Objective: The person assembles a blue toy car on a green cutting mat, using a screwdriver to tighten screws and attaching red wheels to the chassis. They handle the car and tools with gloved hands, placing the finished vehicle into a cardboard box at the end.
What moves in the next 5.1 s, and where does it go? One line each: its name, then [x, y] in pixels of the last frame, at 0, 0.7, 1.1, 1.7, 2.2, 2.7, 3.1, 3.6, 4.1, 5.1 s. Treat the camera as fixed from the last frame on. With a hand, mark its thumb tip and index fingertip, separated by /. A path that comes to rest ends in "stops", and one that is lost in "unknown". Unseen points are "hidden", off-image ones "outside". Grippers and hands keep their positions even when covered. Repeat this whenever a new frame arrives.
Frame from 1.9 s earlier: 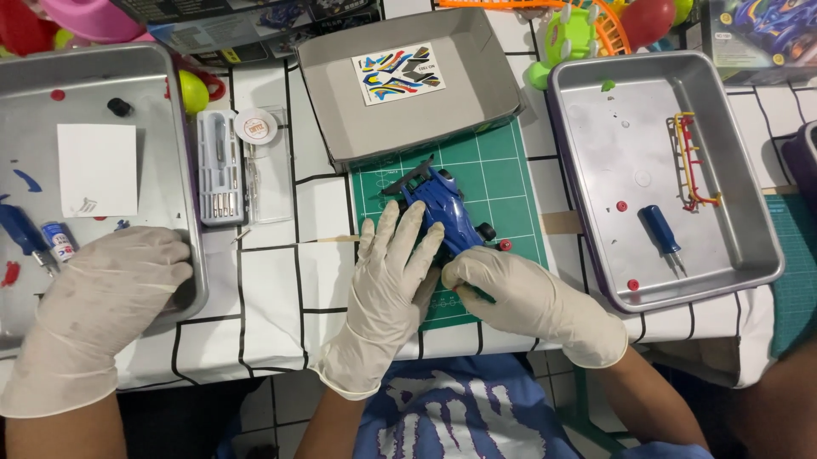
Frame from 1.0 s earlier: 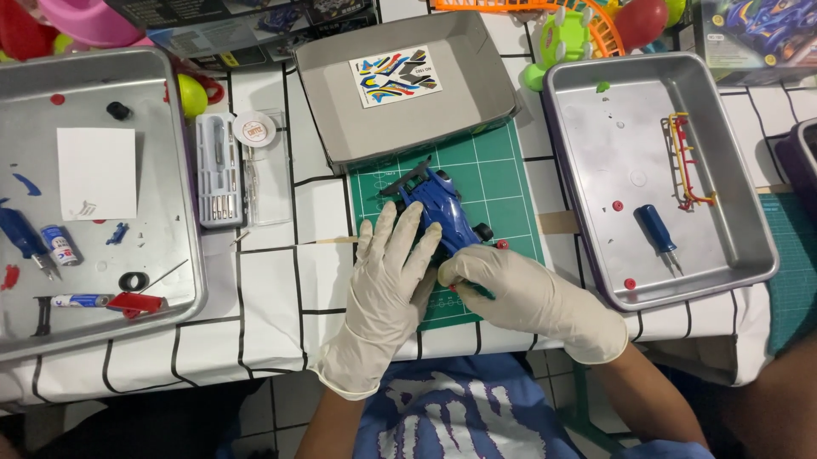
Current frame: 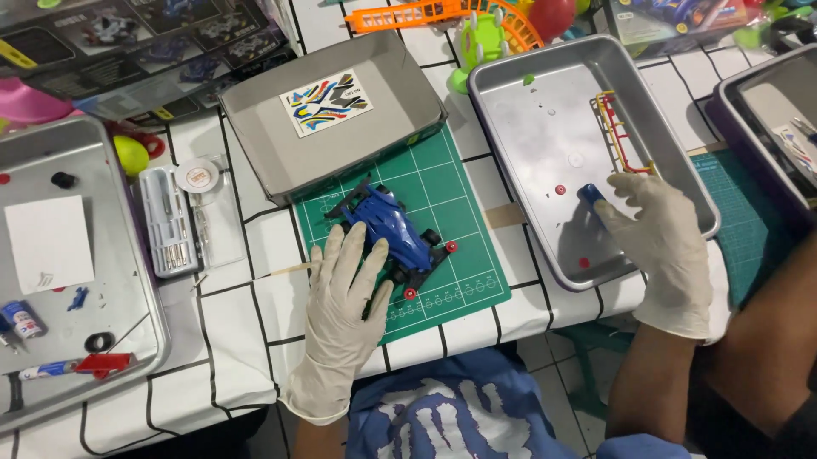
blue-handled screwdriver: [597, 207] [471, 230] [421, 248] [416, 255] [402, 281] [394, 278] [398, 286] [399, 287] [408, 283] [391, 291]
left hand: [386, 279]/[385, 245] [414, 302]/[402, 276] [412, 294]/[399, 283] [411, 291]/[396, 282] [413, 300]/[397, 255] [416, 305]/[394, 258] [418, 310]/[393, 250] [416, 307]/[393, 282] [418, 306]/[391, 284] [417, 308]/[397, 260]
right hand: [600, 204]/[611, 180] [465, 232]/[464, 204] [416, 250]/[408, 230] [414, 260]/[405, 243] [390, 291]/[375, 275] [387, 288]/[373, 278] [388, 294]/[372, 281] [390, 302]/[383, 293] [396, 303]/[387, 280] [394, 301]/[373, 283]

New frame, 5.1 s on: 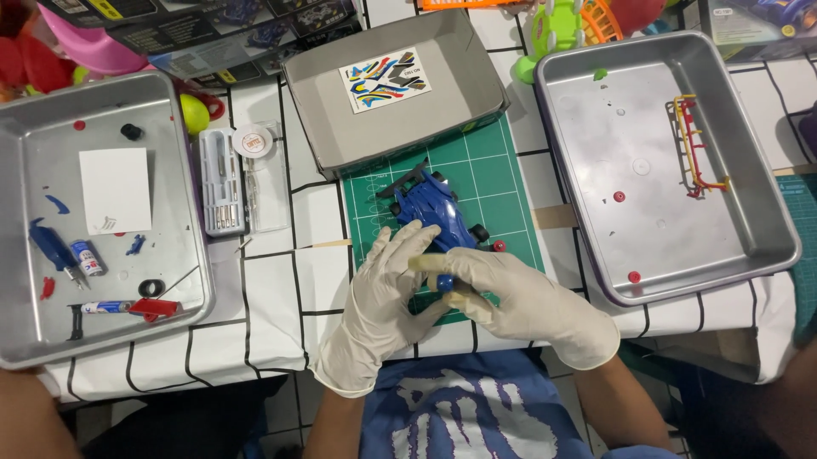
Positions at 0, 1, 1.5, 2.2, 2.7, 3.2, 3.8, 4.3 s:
blue toy car: [434, 218] [460, 226] [456, 239] [447, 238] [429, 243] stops
blue-handled screwdriver: [446, 284] [676, 205] [666, 205] stops
small red roller wheel: [619, 196] [619, 196] [617, 195] [605, 222] [502, 228] [496, 229] [494, 230] hidden
left hand: [458, 302]/[444, 251] [512, 261]/[478, 201] [500, 297]/[479, 231] [467, 253]/[441, 193] [454, 276]/[441, 200] stops
right hand: [442, 294]/[424, 273] [656, 205]/[682, 229] [632, 214]/[625, 181] [600, 233]/[615, 206] [504, 235]/[509, 213] [497, 236]/[501, 221] [489, 238]/[499, 225] [510, 229]/[515, 219]

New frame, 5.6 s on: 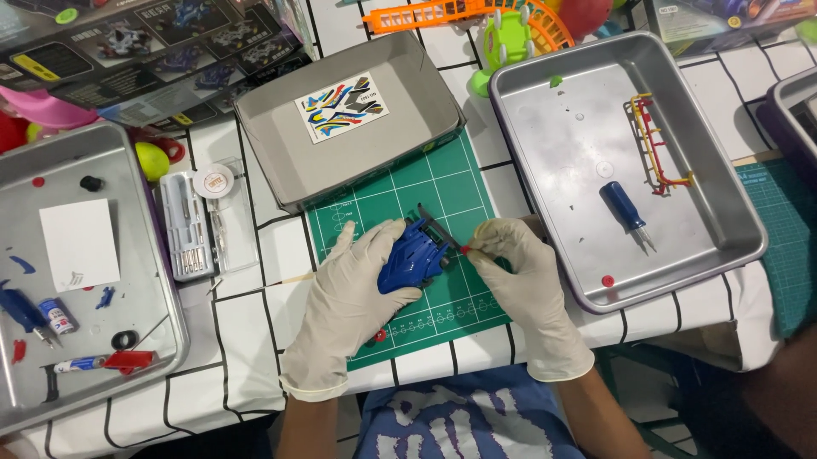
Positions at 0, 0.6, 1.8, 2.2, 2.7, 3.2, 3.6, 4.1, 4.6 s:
small red roller wheel: [466, 250] [462, 250] [464, 249] [464, 249] [466, 249] [468, 258] [475, 272] stops
left hand: [420, 299]/[401, 225] [421, 297]/[400, 224] [422, 297]/[400, 224] [423, 298]/[400, 223] [423, 299]/[401, 227] [418, 303]/[404, 231] [417, 309]/[416, 233] stops
right hand: [469, 254]/[477, 237] [467, 255]/[463, 240] [462, 259]/[472, 238] [465, 255]/[463, 241] [467, 255]/[466, 240] [623, 253]/[621, 223] [589, 249]/[581, 220] [584, 251]/[570, 224] [595, 254]/[575, 228]

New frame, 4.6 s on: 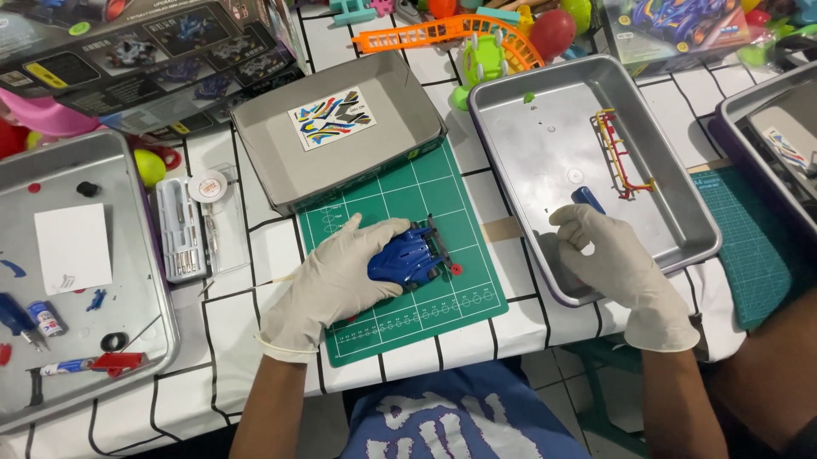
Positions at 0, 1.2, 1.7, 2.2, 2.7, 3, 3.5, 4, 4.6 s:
left hand: [400, 296]/[408, 225] [467, 330]/[466, 333] [409, 273]/[399, 255] [426, 287]/[401, 228] stops
right hand: [571, 249]/[552, 226] [474, 335]/[491, 316] [480, 277]/[495, 255] [474, 276]/[464, 261] [469, 273]/[461, 258] [466, 273]/[459, 258] [465, 275]/[459, 260] stops

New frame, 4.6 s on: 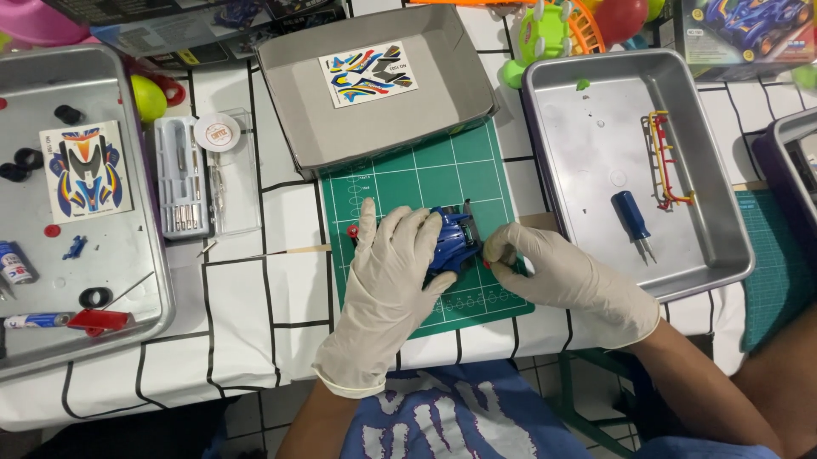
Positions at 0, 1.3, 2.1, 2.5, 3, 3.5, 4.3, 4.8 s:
small red roller wheel: [486, 263] [489, 263] [489, 261] [489, 261] [490, 261] [490, 263] [489, 266] [505, 279]
right hand: [498, 270]/[493, 257] [505, 270]/[498, 259] [491, 269]/[490, 268] [501, 269]/[500, 264] [500, 270]/[499, 261] [500, 270]/[499, 263] [510, 273]/[508, 261] [490, 284]/[496, 275]

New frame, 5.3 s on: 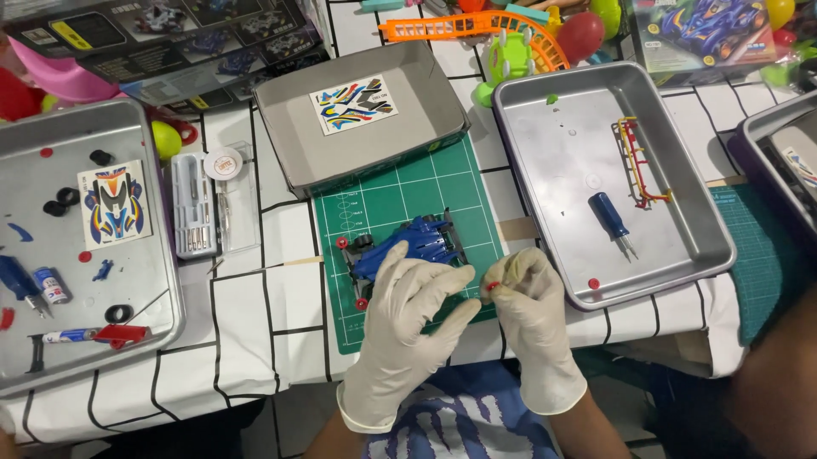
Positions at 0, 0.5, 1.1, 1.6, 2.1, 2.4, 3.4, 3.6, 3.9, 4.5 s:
small red roller wheel: [492, 287] [488, 290] [487, 283] [483, 278] [479, 288] [477, 292] [474, 263] stops
left hand: [478, 300]/[469, 274] [476, 294]/[487, 289] [478, 282]/[480, 275] [474, 283]/[476, 278] [470, 273]/[470, 283] [468, 297]/[468, 297] [396, 252]/[404, 231] stops
right hand: [492, 292]/[516, 281] [481, 296]/[516, 289] [482, 291]/[515, 296] [479, 285]/[504, 284] [479, 289]/[498, 287] [484, 294]/[499, 285] [470, 272]/[488, 264] [468, 273]/[484, 264] [468, 272]/[483, 265] [463, 269]/[479, 261]

